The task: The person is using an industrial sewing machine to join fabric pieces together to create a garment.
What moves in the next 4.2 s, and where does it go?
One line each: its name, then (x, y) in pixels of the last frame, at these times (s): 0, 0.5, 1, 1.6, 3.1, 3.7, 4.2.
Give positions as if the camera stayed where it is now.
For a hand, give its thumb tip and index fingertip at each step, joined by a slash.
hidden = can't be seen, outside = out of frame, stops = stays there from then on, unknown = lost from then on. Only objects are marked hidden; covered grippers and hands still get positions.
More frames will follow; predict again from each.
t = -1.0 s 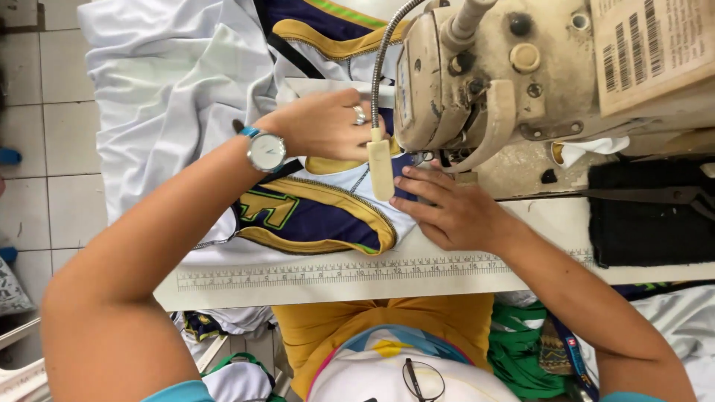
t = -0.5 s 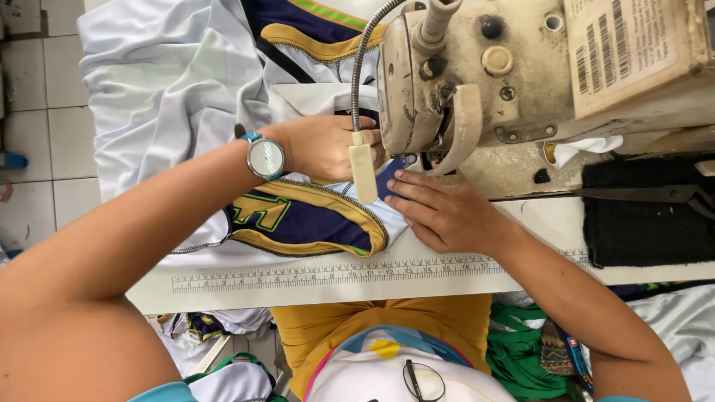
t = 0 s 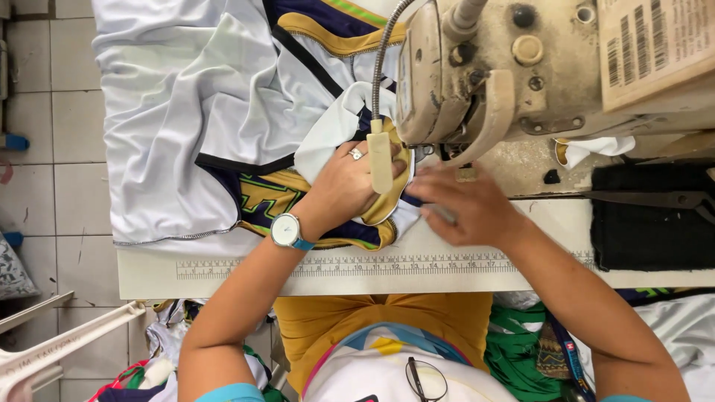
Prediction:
white, navy and gold jersey: (263, 134) (256, 138) (252, 139) (252, 136) (242, 135) (243, 142) (253, 186)
left hand: (393, 174)/(406, 163) (380, 161)/(387, 151) (402, 187)/(392, 177) (398, 174)/(395, 166) (251, 136)/(251, 140) (247, 150)/(254, 156) (354, 333)/(364, 308)
right hand: (424, 210)/(410, 194) (436, 189)/(412, 195) (433, 204)/(414, 204) (437, 193)/(413, 190) (310, 256)/(316, 253) (477, 245)/(487, 222) (427, 304)/(413, 298)

